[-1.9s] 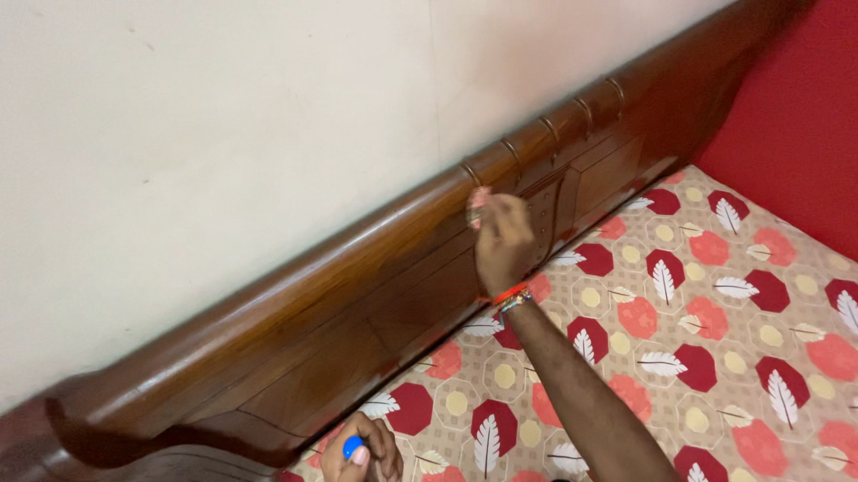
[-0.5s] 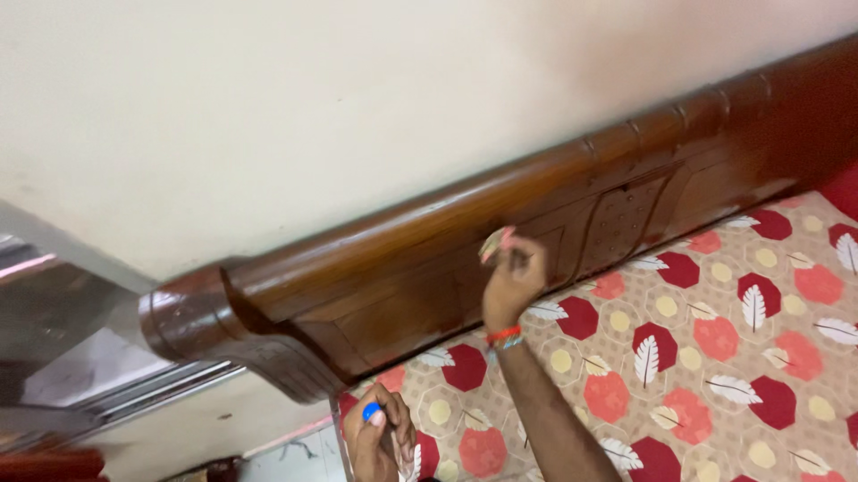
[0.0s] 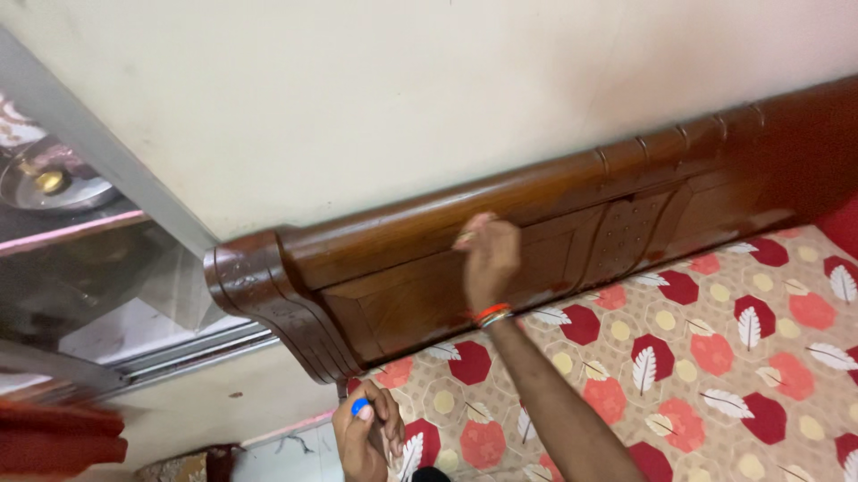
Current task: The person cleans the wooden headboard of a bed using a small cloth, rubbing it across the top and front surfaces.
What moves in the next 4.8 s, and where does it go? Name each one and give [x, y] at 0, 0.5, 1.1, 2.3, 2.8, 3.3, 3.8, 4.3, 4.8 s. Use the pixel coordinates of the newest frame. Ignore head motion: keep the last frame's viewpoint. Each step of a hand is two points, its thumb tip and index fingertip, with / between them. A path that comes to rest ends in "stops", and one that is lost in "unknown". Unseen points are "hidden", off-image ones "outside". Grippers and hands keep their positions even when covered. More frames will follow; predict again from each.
small red and beige patterned cloth: [473, 232] [439, 223] [290, 285] [393, 212] [393, 248] [463, 317] [540, 407] outside outside
small bottle with blue cap: [362, 410] [312, 458] [311, 445] [344, 436] [359, 423] [380, 381] [493, 445] outside outside
left hand: [366, 406]/[381, 417] [315, 454]/[334, 462] [311, 441]/[332, 452] [350, 429]/[364, 441] [364, 420]/[375, 433] [391, 377]/[394, 374] [510, 442]/[497, 431] outside outside
right hand: [468, 224]/[467, 219] [443, 220]/[440, 204] [307, 282]/[288, 269] [390, 220]/[389, 210] [397, 242]/[393, 235] [469, 316]/[471, 300] [547, 414]/[540, 381] outside/[588, 465] outside

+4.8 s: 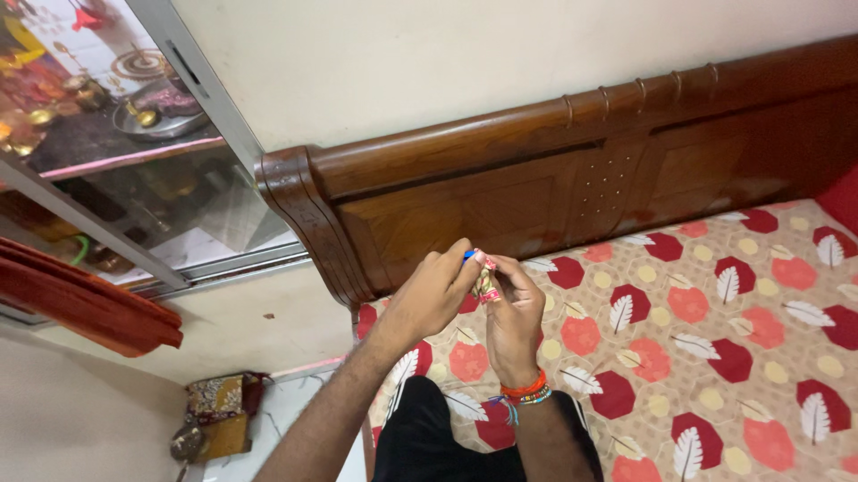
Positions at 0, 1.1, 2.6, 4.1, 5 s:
small red and beige patterned cloth: [487, 280] [475, 272] [433, 230] [359, 132] [345, 162]
small bottle with blue cap: [469, 257] hidden [392, 236] hidden [314, 279]
left hand: [480, 255]/[466, 269] [480, 237]/[464, 265] [387, 214]/[395, 243] [296, 245]/[312, 268] [303, 266]/[320, 289]
right hand: [484, 276]/[485, 256] [474, 284]/[472, 252] [444, 220]/[444, 214] [351, 137]/[343, 130] [358, 155]/[354, 149]

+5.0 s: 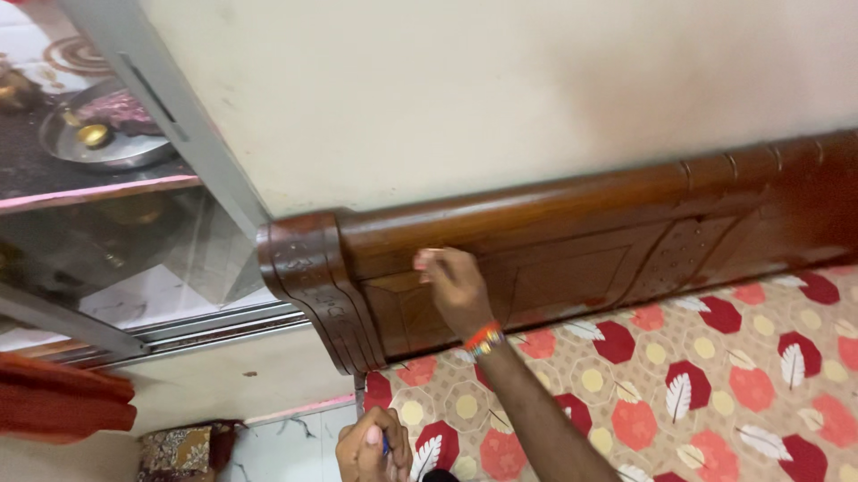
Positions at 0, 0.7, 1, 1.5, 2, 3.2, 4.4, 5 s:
small red and beige patterned cloth: [426, 264] [497, 248] [554, 240] [494, 254] [573, 201] [629, 226] [598, 235] [616, 218]
small bottle with blue cap: [385, 443] [393, 456] [395, 460] [399, 465] [416, 467] [540, 269] [554, 299] [549, 336]
left hand: [371, 427]/[390, 453] [380, 435]/[397, 457] [383, 436]/[400, 458] [385, 446]/[404, 470] [404, 447]/[418, 471] [537, 245]/[541, 274] [550, 282]/[556, 312] [546, 318]/[548, 347]
right hand: [444, 255]/[441, 247] [513, 242]/[514, 233] [541, 236]/[542, 231] [519, 245]/[519, 243] [573, 214]/[573, 202] [624, 223]/[618, 219] [623, 229]/[621, 226] [604, 223]/[605, 221]

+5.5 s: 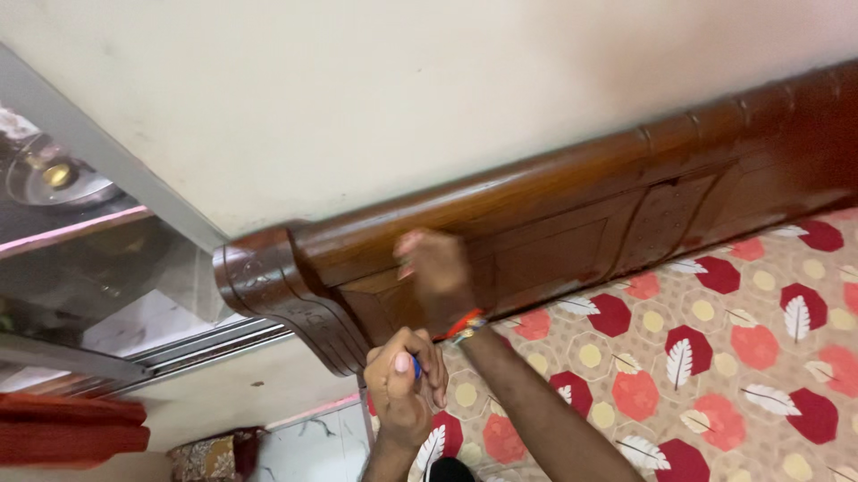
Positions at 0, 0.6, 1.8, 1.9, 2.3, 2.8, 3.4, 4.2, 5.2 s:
small red and beige patterned cloth: [408, 252] [531, 216] [660, 175] [671, 172] [729, 174] [829, 122] [717, 114] [778, 107] [704, 177]
small bottle with blue cap: [414, 367] [398, 400] hidden hidden [627, 167] [752, 166] [679, 161] [758, 142] [709, 191]
left hand: [400, 354]/[425, 375] [386, 380]/[411, 403] [556, 158]/[564, 196] [553, 146]/[560, 183] [620, 141]/[630, 180] [741, 144]/[751, 181] [691, 150]/[692, 173] [774, 123]/[760, 147] [720, 185]/[714, 197]
right hand: [419, 239]/[410, 236] [538, 217]/[536, 205] [677, 170]/[663, 153] [691, 167]/[671, 152] [750, 175]/[722, 163] outside/[814, 111] [752, 99]/[702, 102] [804, 87]/[754, 94] [720, 169]/[696, 165]

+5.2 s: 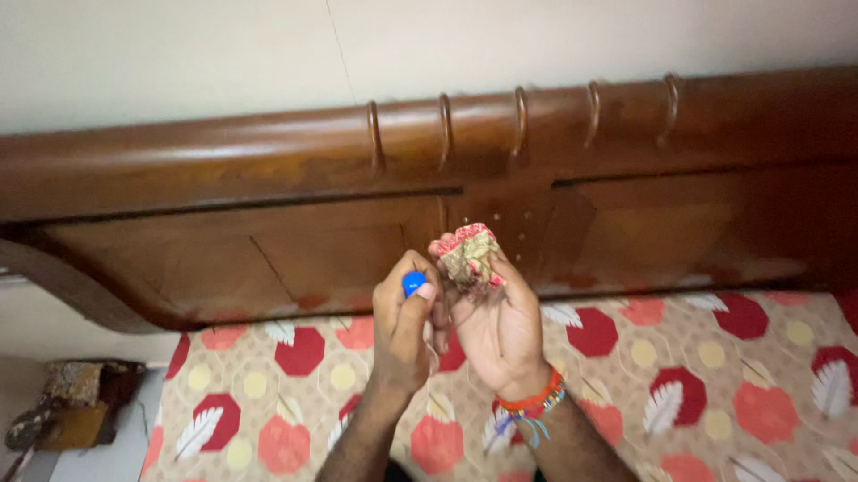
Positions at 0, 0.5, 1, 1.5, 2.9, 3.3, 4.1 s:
small red and beige patterned cloth: [469, 257] [443, 236] [386, 134] [360, 136] [363, 166] [320, 109] [377, 136]
small bottle with blue cap: [416, 287] [371, 255] [303, 135] [272, 120] [270, 144] [201, 166] [210, 174]
left hand: [428, 285]/[433, 297] [388, 243]/[388, 257] [322, 126]/[319, 160] [274, 88]/[297, 170] [278, 120]/[297, 173] [197, 137]/[244, 196] [205, 136]/[249, 197]
right hand: [496, 253]/[467, 234] [468, 228]/[453, 209] [408, 127]/[380, 121] [378, 116]/[358, 103] [379, 145]/[358, 134] [336, 129]/[309, 94] [375, 155]/[364, 125]

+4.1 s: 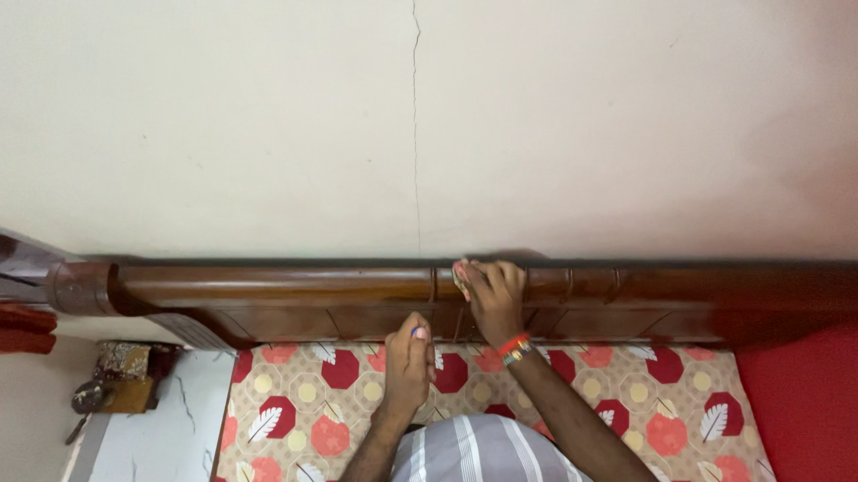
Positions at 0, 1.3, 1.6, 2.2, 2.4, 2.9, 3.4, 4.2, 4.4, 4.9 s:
small red and beige patterned cloth: [463, 276] [444, 283] [457, 274] [463, 268] [463, 281] [446, 305] [511, 278] [506, 285] [489, 284] [512, 279]
small bottle with blue cap: [417, 333] [414, 318] [415, 315] [418, 313] [419, 313] hidden hidden hidden hidden hidden
left hand: [418, 320]/[430, 342] [416, 309]/[428, 329] [418, 310]/[431, 331] [420, 311]/[433, 333] [422, 305]/[434, 326] [415, 308]/[430, 329] [420, 304]/[434, 325] stops
right hand: [460, 284]/[457, 270] [444, 285]/[440, 272] [449, 279]/[446, 276] [467, 277]/[466, 258] [461, 284]/[458, 269] [450, 318]/[445, 304] [505, 285]/[509, 279] [501, 291]/[501, 278] [492, 295]/[491, 283] [507, 291]/[513, 280]

